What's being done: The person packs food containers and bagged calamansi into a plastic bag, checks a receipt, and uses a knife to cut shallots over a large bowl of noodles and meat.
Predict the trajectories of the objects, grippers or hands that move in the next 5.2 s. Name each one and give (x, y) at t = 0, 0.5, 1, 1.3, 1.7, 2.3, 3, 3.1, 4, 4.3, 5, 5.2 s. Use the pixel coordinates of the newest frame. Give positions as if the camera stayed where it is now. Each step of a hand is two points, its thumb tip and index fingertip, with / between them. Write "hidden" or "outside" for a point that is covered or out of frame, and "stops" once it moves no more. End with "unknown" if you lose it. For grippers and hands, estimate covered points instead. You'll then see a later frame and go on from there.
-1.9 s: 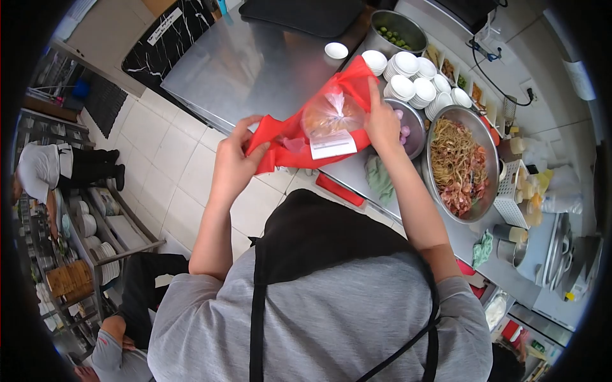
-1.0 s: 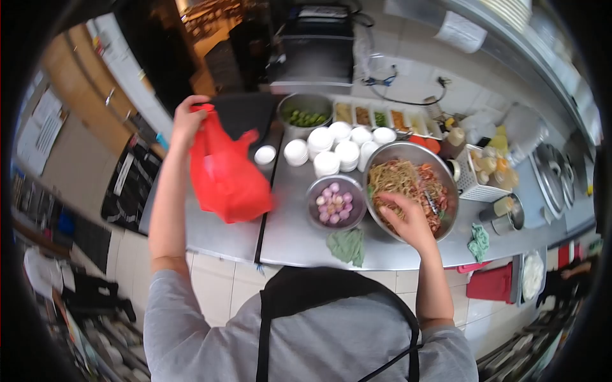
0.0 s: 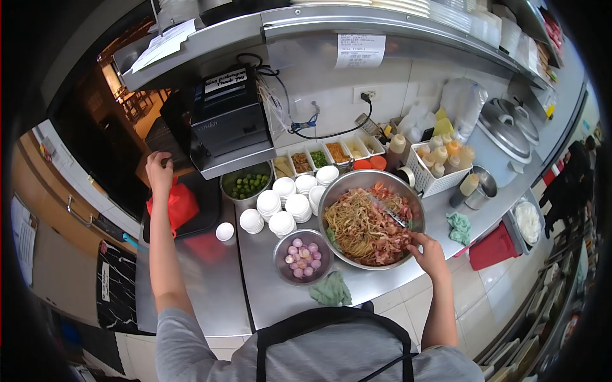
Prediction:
small clear plastic bag: hidden hidden hidden hidden hidden (415, 164) (301, 246) (284, 245) (223, 242) (249, 266) (253, 260) (252, 262)
left hand: (169, 162)/(167, 155) (271, 214)/(269, 210) (313, 229)/(308, 224) (310, 237)/(307, 233) (326, 226)/(322, 222) (413, 198)/(411, 180) (297, 244)/(294, 244) (266, 244)/(266, 247) (214, 254)/(211, 249) (240, 276)/(238, 264) (245, 269)/(245, 260) (244, 270)/(244, 261)
right hand: (411, 247)/(413, 235) (463, 145)/(461, 139) (475, 84)/(478, 83) (479, 70)/(481, 65) (480, 71)/(481, 64) (411, 134)/(398, 142) (309, 235)/(315, 228) (300, 238)/(303, 234) (235, 232)/(229, 234) (235, 178)/(240, 178) (229, 169)/(226, 166) (243, 153)/(236, 155)

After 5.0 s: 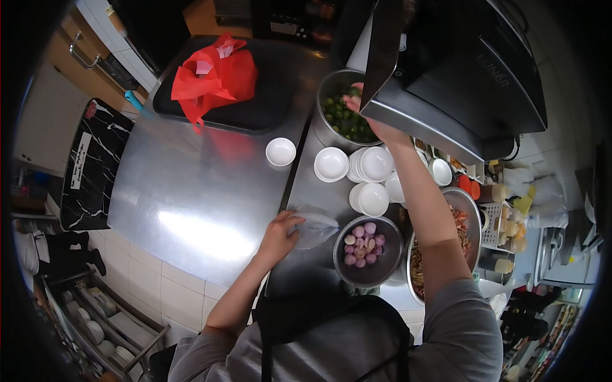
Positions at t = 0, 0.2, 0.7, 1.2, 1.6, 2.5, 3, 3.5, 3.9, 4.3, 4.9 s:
handful of green calamansi: (353, 94) (347, 100) (330, 119) (335, 134) (350, 121) (351, 96) (356, 104) (362, 113) (367, 121) hidden hidden
right hand: (365, 95)/(358, 84) (390, 83)/(375, 76) (324, 129)/(340, 82) (322, 146)/(348, 98) (333, 133)/(346, 99) (354, 94)/(350, 89) (389, 87)/(372, 85) (368, 105)/(374, 97) (377, 106)/(364, 102) (399, 102)/(392, 95) (370, 109)/(375, 98)

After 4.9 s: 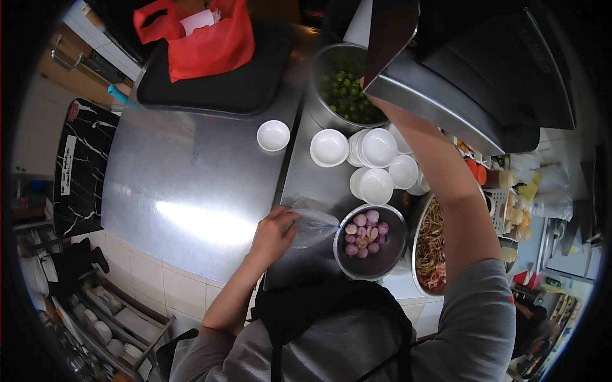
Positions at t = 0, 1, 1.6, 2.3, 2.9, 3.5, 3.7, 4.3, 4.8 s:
small clear plastic bag: (313, 224) (311, 230) (313, 230) (315, 223) (310, 223) (313, 241) (313, 242) (303, 223) (298, 214)
handful of green calamansi: hidden (366, 105) hidden hidden (360, 97) (372, 118) (375, 116) hidden hidden
left hand: (294, 225)/(296, 216) (293, 229)/(296, 220) (294, 229)/(297, 219) (296, 223)/(299, 214) (290, 226)/(294, 217) (293, 240)/(296, 230) (293, 242)/(297, 232) (285, 229)/(288, 219) (280, 221)/(284, 210)
right hand: (371, 86)/(376, 75) (373, 111)/(368, 103) (382, 86)/(382, 86) (332, 86)/(336, 83) (362, 75)/(353, 88) (375, 104)/(371, 106) (380, 101)/(376, 103) (377, 63)/(369, 59) (363, 78)/(359, 72)

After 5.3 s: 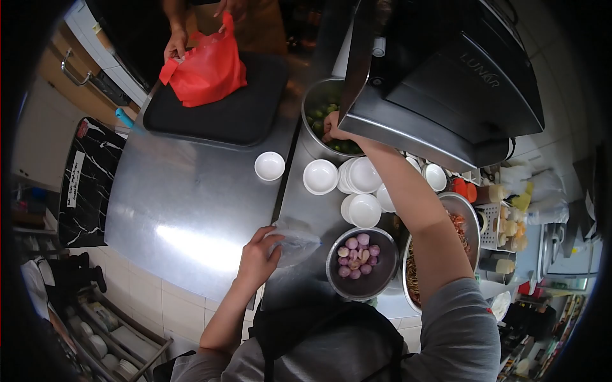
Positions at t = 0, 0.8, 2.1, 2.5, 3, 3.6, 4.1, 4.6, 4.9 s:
small clear plastic bag: (295, 243) (285, 238) (354, 309) (355, 270) (422, 320) (406, 323) (437, 318) (431, 270) (424, 286)
handful of green calamansi: hidden (358, 137) hidden hidden hidden (410, 328) (421, 295) (428, 264) (430, 279)
left hand: (279, 247)/(281, 238) (271, 251)/(271, 238) (342, 290)/(340, 281) (332, 294)/(329, 290) (362, 294)/(362, 290) (397, 308)/(394, 310) (411, 302)/(414, 300) (447, 274)/(444, 268) (428, 290)/(425, 284)
right hand: (329, 126)/(328, 118) (346, 120)/(341, 124) (380, 353)/(381, 338) (492, 361)/(493, 357) (467, 354)/(479, 344) (400, 327)/(399, 324) (459, 343)/(459, 335) (396, 283)/(396, 276) (434, 281)/(433, 279)

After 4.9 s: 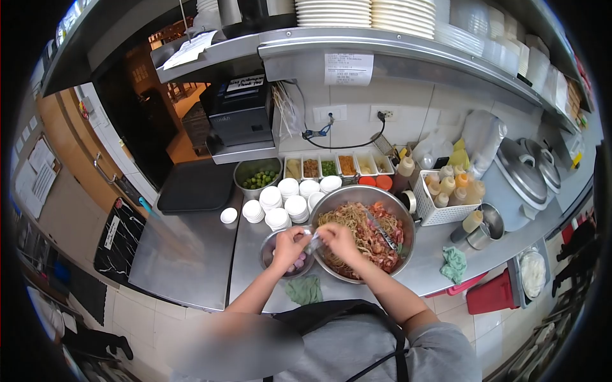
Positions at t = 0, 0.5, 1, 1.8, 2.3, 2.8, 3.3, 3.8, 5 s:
small clear plastic bag: (313, 241) (310, 237) (307, 239) (302, 224) (247, 233) stops
handful of green calamansi: (319, 236) (309, 245) (305, 246) (266, 248) (253, 248) stops
white paper order receipt: (348, 69) (348, 69) (348, 69) (348, 69) (348, 69) (311, 188) (355, 212) (357, 214) hidden
left hand: (311, 239)/(307, 235) (308, 236)/(307, 231) (303, 229)/(302, 224) (299, 247)/(300, 248) (249, 238)/(245, 234) (306, 188)/(307, 177) (350, 202)/(358, 200) (352, 205)/(360, 202) unknown
right hand: (320, 235)/(318, 233) (315, 232)/(312, 226) (314, 224)/(310, 218) (311, 183)/(309, 180) (363, 89)/(367, 84) (342, 201)/(341, 194) (413, 212)/(415, 214) (423, 217)/(420, 218) (422, 232)/(418, 235)

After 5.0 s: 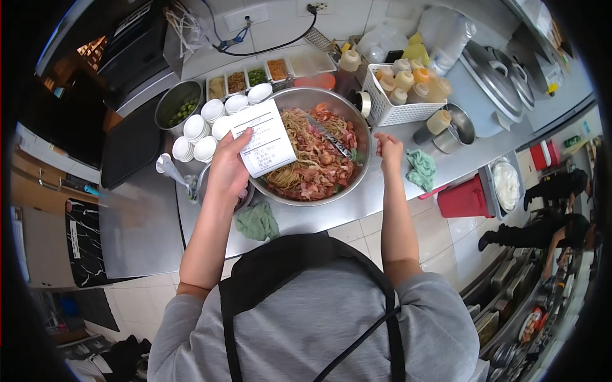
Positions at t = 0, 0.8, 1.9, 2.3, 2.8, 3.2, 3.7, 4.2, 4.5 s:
small clear plastic bag: (180, 178) (180, 178) (180, 178) (174, 172) (172, 196) (172, 196) (174, 198) (182, 186) (185, 181)
white paper order receipt: hidden (275, 151) (202, 190) (180, 189) (172, 175) (172, 177) (174, 182) (180, 164) (180, 155)
right hand: (379, 134)/(374, 138) (364, 150)/(363, 151) (193, 184)/(199, 180) (173, 185)/(177, 181) (164, 164)/(170, 161) (163, 167)/(165, 164) (160, 175)/(164, 171) (243, 125)/(245, 112) (331, 141)/(332, 132)

